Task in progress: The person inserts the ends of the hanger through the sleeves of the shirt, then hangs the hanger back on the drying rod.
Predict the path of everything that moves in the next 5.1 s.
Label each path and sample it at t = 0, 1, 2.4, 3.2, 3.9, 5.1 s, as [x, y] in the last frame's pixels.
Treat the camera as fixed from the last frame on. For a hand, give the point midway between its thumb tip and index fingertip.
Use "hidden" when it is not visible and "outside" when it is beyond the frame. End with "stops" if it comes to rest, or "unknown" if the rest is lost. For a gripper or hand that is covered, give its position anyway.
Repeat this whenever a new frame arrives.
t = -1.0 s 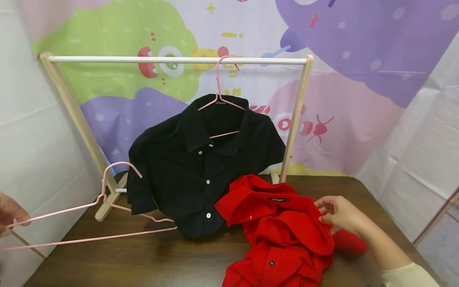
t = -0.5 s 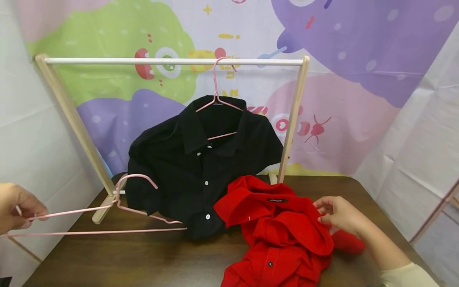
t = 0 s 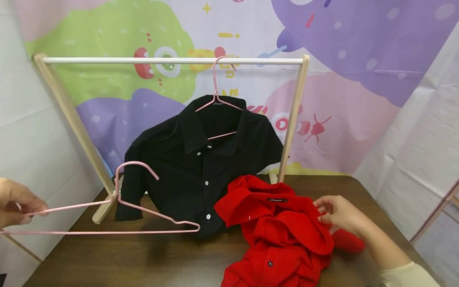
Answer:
pink wire hanger: [117, 199] [162, 183] [249, 182] [275, 174] [290, 172] [292, 173]
left hand: [51, 212] [109, 201] [196, 192] [227, 191] [244, 190] [240, 190]
right hand: [309, 210] [312, 202] [318, 184] [305, 169] [295, 174] [296, 179]

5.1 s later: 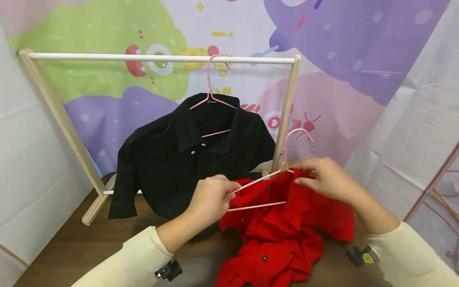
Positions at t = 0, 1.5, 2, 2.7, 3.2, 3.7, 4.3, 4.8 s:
pink wire hanger: [285, 170] [294, 179] [300, 177] [307, 172] [306, 163] [303, 164] [299, 170] [281, 191]
left hand: [234, 188] [228, 206] [223, 200] [213, 187] [216, 182] [220, 178] [228, 169] [243, 163]
right hand: [289, 176] [298, 183] [304, 183] [308, 179] [309, 168] [310, 166] [307, 172] [295, 187]

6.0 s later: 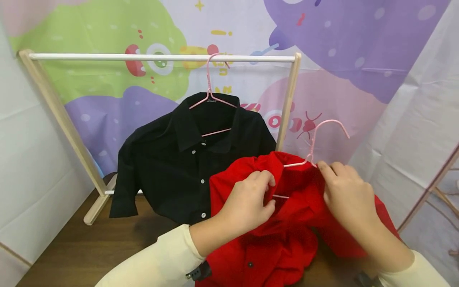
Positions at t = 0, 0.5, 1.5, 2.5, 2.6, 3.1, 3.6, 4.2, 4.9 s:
pink wire hanger: [310, 161] [325, 158] [323, 159] [312, 149] [309, 149] [296, 153] [283, 152] [281, 151] [287, 154]
red shirt: [280, 227] [279, 221] [281, 224] [276, 220] [276, 220] [272, 219] [270, 219] [267, 218] [267, 223]
left hand: [268, 190] [234, 158] [233, 177] [240, 159] [242, 161] [247, 164] [238, 163] [237, 161] [241, 168]
right hand: [318, 170] [329, 166] [332, 169] [317, 156] [313, 157] [302, 159] [306, 163] [304, 166] [291, 161]

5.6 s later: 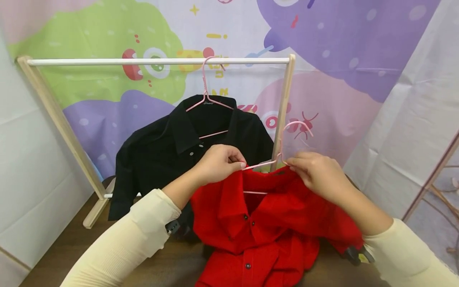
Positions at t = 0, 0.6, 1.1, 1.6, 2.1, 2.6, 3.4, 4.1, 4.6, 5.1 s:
pink wire hanger: [279, 159] [282, 160] [273, 162] [269, 160] [264, 159] [262, 152] [250, 158] [235, 165] [217, 169] [194, 167]
red shirt: [264, 223] [264, 223] [262, 224] [260, 224] [260, 223] [257, 218] [252, 221] [245, 224] [235, 227] [220, 227]
left hand: [241, 164] [244, 163] [237, 168] [233, 166] [234, 166] [227, 168] [215, 180] [205, 181] [187, 186] [165, 186]
right hand: [283, 166] [286, 166] [283, 170] [292, 177] [295, 176] [301, 166] [293, 167] [279, 174] [284, 176] [289, 177]

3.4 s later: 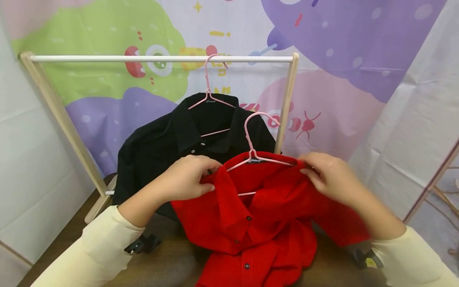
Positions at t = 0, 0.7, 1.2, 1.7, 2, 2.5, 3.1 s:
pink wire hanger: [252, 157] [237, 163] [219, 168] [196, 165] [182, 162] [153, 145] hidden
red shirt: [254, 220] [247, 223] [236, 226] [221, 226] [211, 225] [192, 221] hidden
left hand: [217, 178] [207, 179] [189, 184] [167, 184] [154, 182] [124, 172] unknown
right hand: [295, 167] [281, 173] [286, 176] [291, 177] [290, 177] [285, 174] unknown

